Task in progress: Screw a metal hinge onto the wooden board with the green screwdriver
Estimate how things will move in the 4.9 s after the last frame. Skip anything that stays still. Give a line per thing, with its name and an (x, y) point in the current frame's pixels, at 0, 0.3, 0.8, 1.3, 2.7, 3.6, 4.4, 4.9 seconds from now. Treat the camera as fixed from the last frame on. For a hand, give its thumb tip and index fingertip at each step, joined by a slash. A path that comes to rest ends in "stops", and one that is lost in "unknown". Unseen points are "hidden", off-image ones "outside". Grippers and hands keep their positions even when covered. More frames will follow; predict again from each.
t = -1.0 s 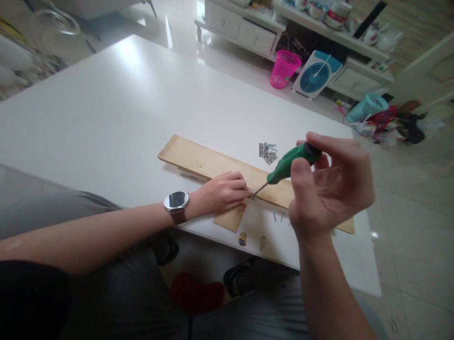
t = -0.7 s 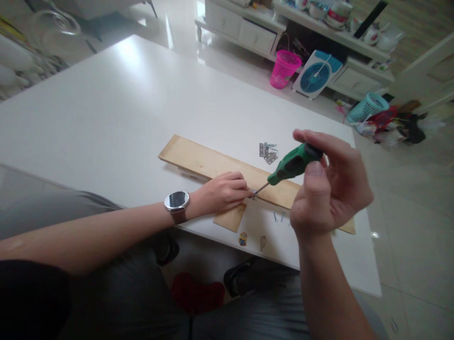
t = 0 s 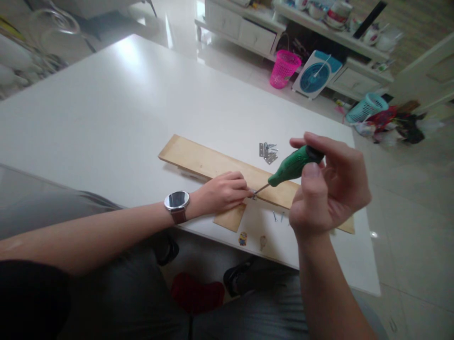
green screwdriver: (288, 169) (287, 169) (289, 171) (352, 191) (271, 228) (256, 234) (252, 238) (311, 211)
small metal screw: (275, 217) (275, 217) (275, 217) (275, 217) hidden hidden hidden (245, 213)
left hand: (247, 198)/(251, 199) (247, 198)/(251, 199) (246, 198)/(252, 198) (240, 195)/(250, 195) (239, 223)/(226, 225) (237, 223)/(232, 219) (235, 224)/(230, 227) (232, 211)/(235, 214)
right hand: (307, 169)/(303, 138) (299, 165)/(310, 138) (306, 164)/(336, 137) (410, 173)/(421, 156) (271, 227)/(267, 225) (253, 232)/(251, 236) (249, 230)/(241, 235) (313, 204)/(320, 186)

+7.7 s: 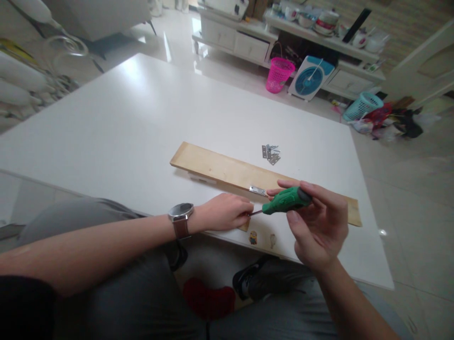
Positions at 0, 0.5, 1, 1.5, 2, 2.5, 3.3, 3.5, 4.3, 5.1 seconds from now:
green screwdriver: (279, 203) (281, 201) (298, 194) (339, 150) (310, 148) (304, 150) (304, 150) (304, 150) (303, 153) (295, 153)
small metal screw: hidden hidden (250, 212) (267, 186) (256, 186) stops
left hand: (246, 216)/(248, 220) (246, 217)/(248, 220) (239, 202)/(242, 204) (239, 191)/(243, 193) stops
right hand: (282, 214)/(306, 188) (278, 214)/(310, 187) (291, 207)/(340, 184) (338, 151)/(426, 100) (311, 146)/(357, 107) (303, 151)/(347, 114) (297, 161)/(360, 114) (298, 158)/(353, 114) (296, 158)/(348, 117) (294, 160)/(337, 115)

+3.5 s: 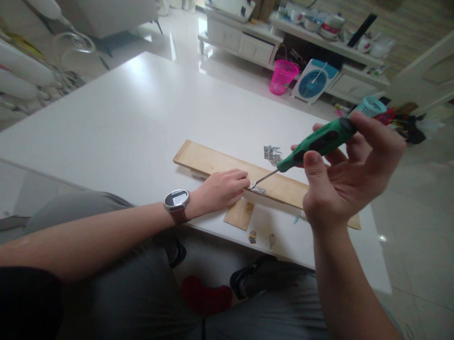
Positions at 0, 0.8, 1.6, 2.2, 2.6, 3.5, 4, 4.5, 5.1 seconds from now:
green screwdriver: (304, 151) (302, 153) (295, 154) (287, 150) (289, 150) (287, 153) (284, 159) stops
right hand: (298, 158)/(351, 118) (296, 158)/(347, 120) (294, 161)/(336, 118) (279, 157)/(315, 114) (278, 156)/(316, 117) (300, 155)/(314, 118) (285, 157)/(302, 126) (303, 155)/(310, 127) (285, 155)/(302, 137)

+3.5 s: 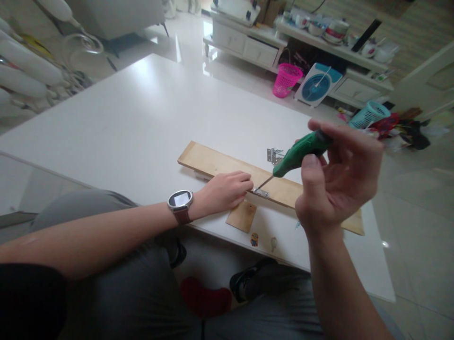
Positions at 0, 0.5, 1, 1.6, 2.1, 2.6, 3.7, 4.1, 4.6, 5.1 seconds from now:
green screwdriver: (292, 159) (289, 164) (289, 163) (287, 164) (288, 163) (289, 165) (283, 164) stops
right hand: (305, 161)/(321, 126) (290, 162)/(308, 133) (308, 161)/(316, 135) (290, 160)/(308, 143) (301, 162)/(312, 142) (307, 164)/(307, 140) (289, 161)/(309, 142) (292, 161)/(311, 141) (294, 161)/(306, 144) (293, 158)/(304, 145)

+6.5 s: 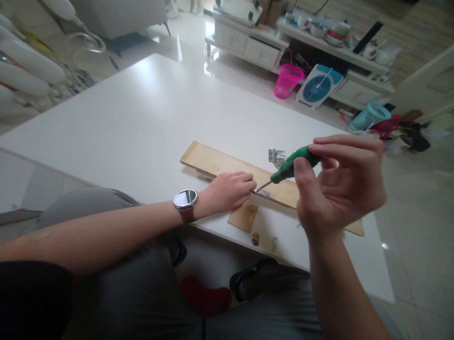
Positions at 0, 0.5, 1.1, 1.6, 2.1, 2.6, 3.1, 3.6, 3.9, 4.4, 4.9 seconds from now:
right hand: (298, 160)/(310, 149) (290, 163)/(306, 149) (309, 162)/(305, 147) (298, 160)/(305, 146) (294, 164)/(304, 143) (298, 166)/(301, 146) (293, 162)/(304, 143) (287, 164)/(299, 146) (292, 171)/(296, 142) (279, 168)/(294, 137) (278, 169)/(294, 138)

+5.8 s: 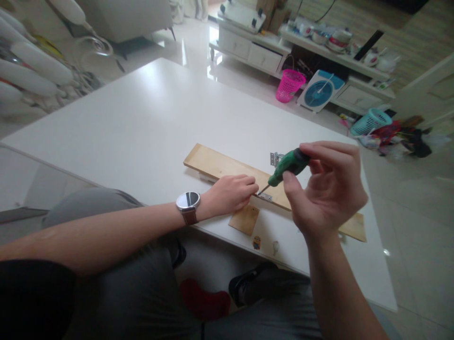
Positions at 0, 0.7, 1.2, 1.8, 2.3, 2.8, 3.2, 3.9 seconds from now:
right hand: (285, 173)/(299, 147) (284, 170)/(296, 151) (282, 171)/(298, 151) (301, 167)/(303, 147) (300, 167)/(300, 150) (303, 165)/(304, 150) (308, 166)/(303, 151) (297, 164)/(304, 154)

